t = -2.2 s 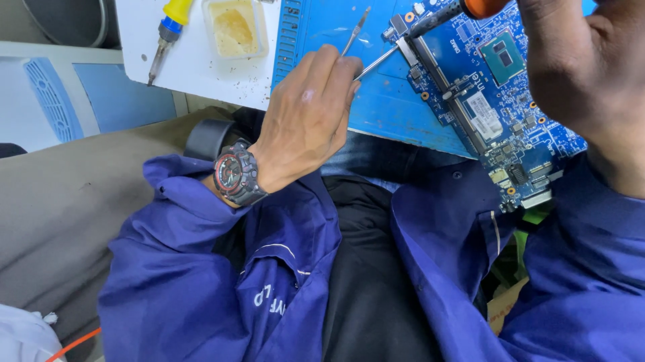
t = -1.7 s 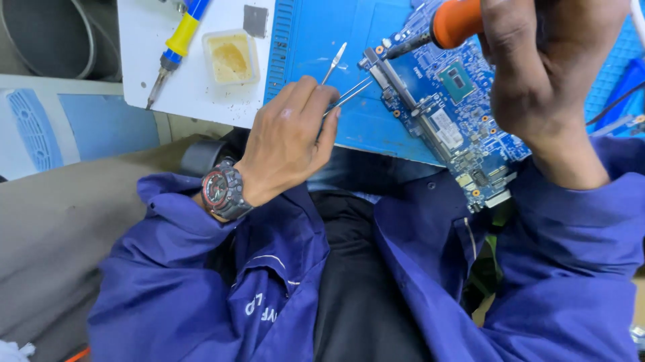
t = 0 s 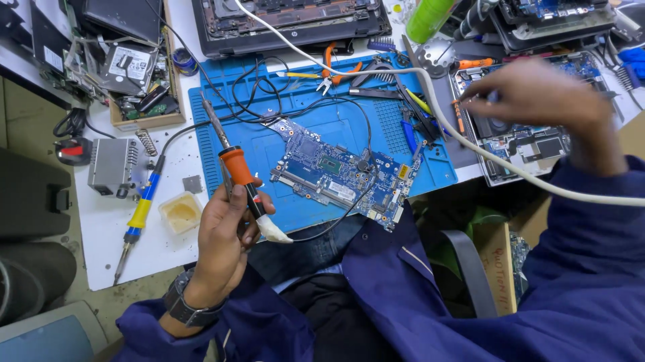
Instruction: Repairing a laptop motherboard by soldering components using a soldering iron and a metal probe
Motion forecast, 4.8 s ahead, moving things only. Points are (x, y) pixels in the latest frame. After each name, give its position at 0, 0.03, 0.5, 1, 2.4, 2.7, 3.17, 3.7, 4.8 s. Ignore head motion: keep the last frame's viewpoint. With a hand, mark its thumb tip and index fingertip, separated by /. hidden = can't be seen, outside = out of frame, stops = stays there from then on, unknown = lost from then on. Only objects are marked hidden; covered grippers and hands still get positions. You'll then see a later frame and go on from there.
orange and black soldering iron: (237, 167) (238, 166) (241, 158) (247, 161) (246, 165) (252, 175) (223, 188) (226, 183) (244, 132)
metal tweezers: (228, 187) (229, 185) (237, 169) (239, 166) (235, 179) (241, 195) (229, 200) (213, 207) (210, 176)
smartphone in a white case: hidden hidden hidden hidden (504, 138) outside outside hidden hidden
left hand: (240, 186)/(258, 182) (241, 185)/(259, 181) (243, 175)/(260, 173) (247, 175)/(264, 175) (247, 179)/(264, 175) (253, 190)/(268, 189) outside (236, 198)/(247, 197) (220, 194)/(207, 170)
right hand: (468, 102)/(469, 99) (485, 79)/(492, 76) unknown

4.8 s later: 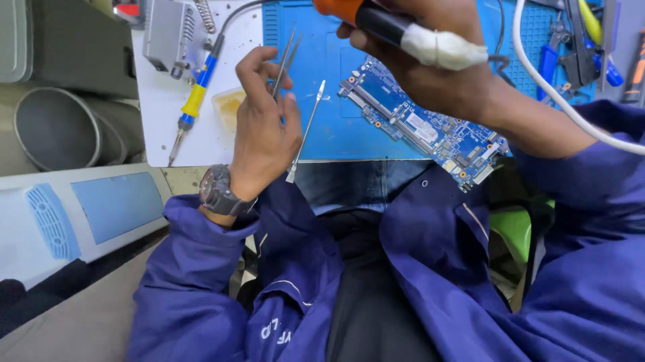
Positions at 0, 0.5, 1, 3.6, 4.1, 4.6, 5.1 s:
orange and black soldering iron: (341, 7) (394, 22) (428, 31) (424, 66) (417, 68) (412, 68) (407, 68)
metal tweezers: (283, 66) (307, 62) (292, 88) stops
thin metal probe with blade tip: (306, 131) (306, 131) (314, 122) (340, 122) (336, 123) stops
left hand: (289, 92)/(280, 57) (296, 86)/(310, 67) (322, 103)/(312, 110) (308, 126)/(326, 106) stops

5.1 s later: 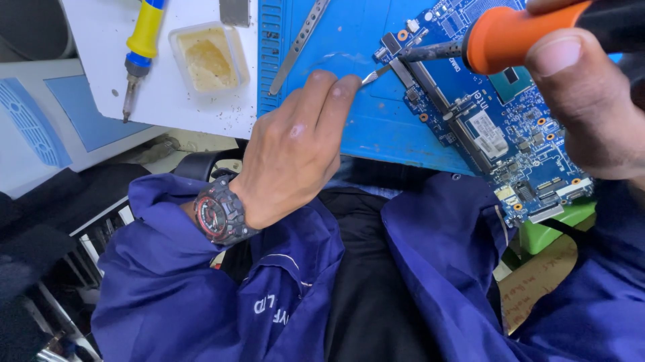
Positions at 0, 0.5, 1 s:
orange and black soldering iron: (506, 40) (503, 36) (505, 22)
right hand: (556, 53)/(524, 15) (557, 38)/(488, 41) (544, 55)/(534, 12)

